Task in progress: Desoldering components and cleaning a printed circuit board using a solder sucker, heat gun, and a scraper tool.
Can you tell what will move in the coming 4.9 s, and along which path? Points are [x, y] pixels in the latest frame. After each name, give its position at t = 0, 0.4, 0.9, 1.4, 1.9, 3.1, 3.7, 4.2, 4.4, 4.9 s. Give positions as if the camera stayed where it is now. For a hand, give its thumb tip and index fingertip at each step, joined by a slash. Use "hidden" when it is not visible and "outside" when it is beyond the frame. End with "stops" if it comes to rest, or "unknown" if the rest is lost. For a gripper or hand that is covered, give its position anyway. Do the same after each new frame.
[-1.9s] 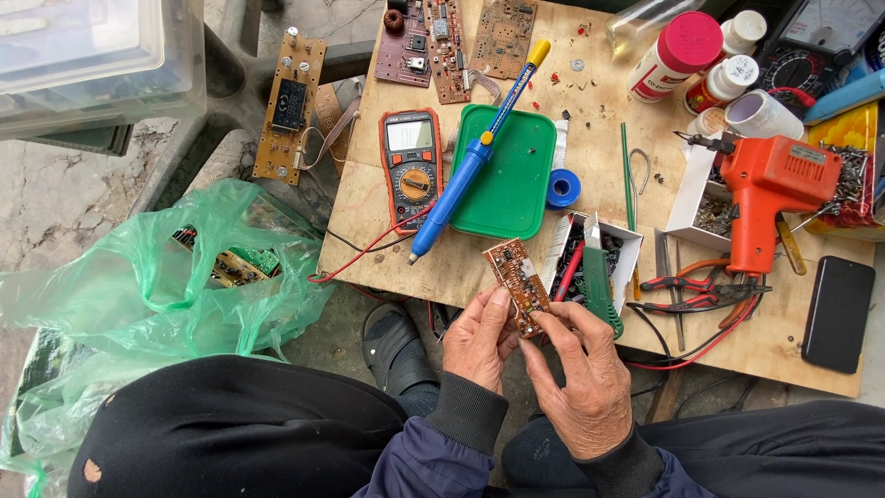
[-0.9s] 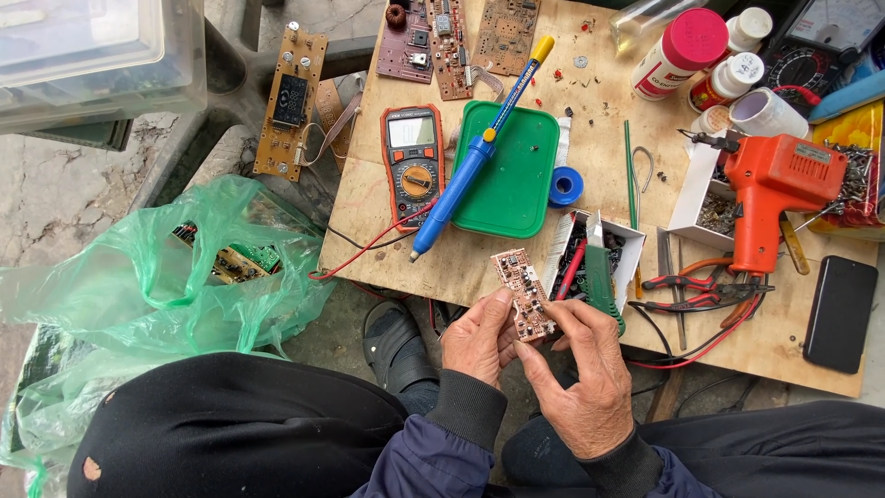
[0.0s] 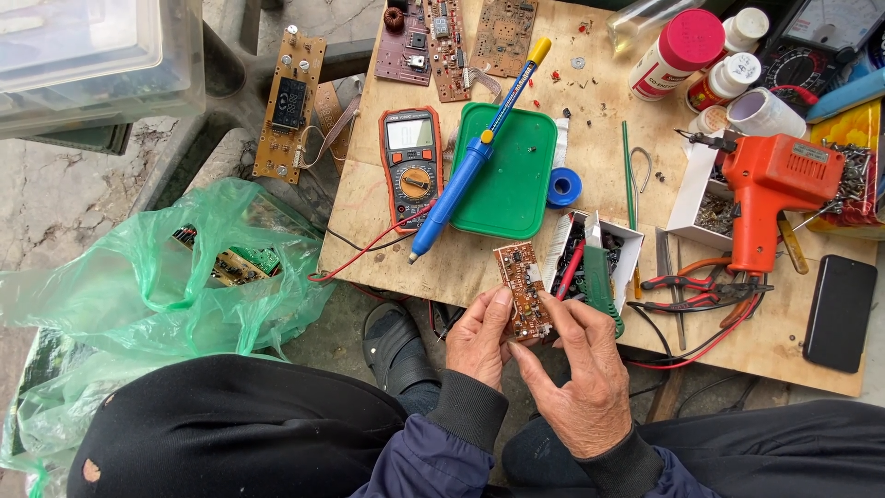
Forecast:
left hand: [504, 295]/[514, 286] [505, 295]/[514, 289] [505, 295]/[517, 290] [505, 298]/[515, 291] [524, 304]/[515, 295] [521, 301]/[517, 286] stops

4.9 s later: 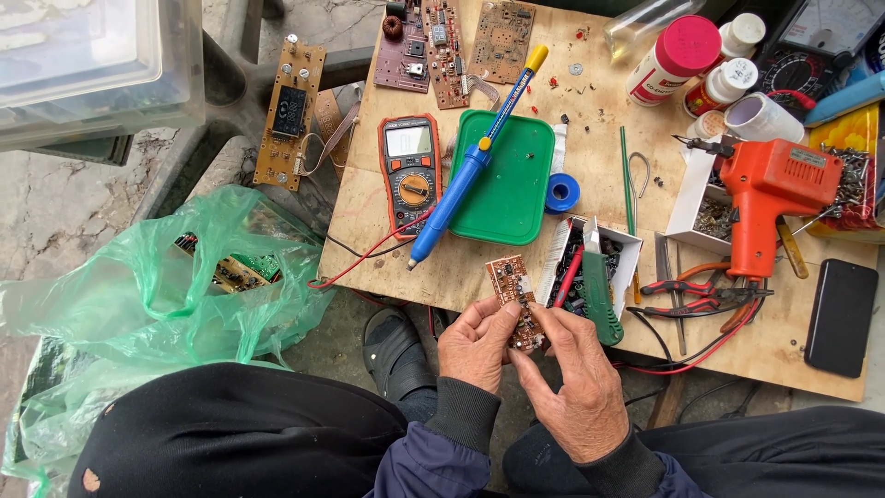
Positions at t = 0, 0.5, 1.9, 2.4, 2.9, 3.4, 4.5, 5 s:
small brown circuit board with green underside: [516, 303] [517, 302] [520, 301] [542, 315] [550, 320] [546, 332] stops
left hand: [513, 307]/[512, 303] [512, 307]/[512, 299] [505, 306]/[512, 293] [521, 315]/[536, 308] [566, 341]/[559, 307] [537, 325]/[537, 306] stops
right hand: [517, 350]/[534, 306] [517, 349]/[534, 305] [523, 348]/[534, 307] [574, 298]/[565, 283] [577, 297]/[572, 286] [582, 299]/[567, 284] [579, 303]/[564, 290] [595, 296]/[572, 284]

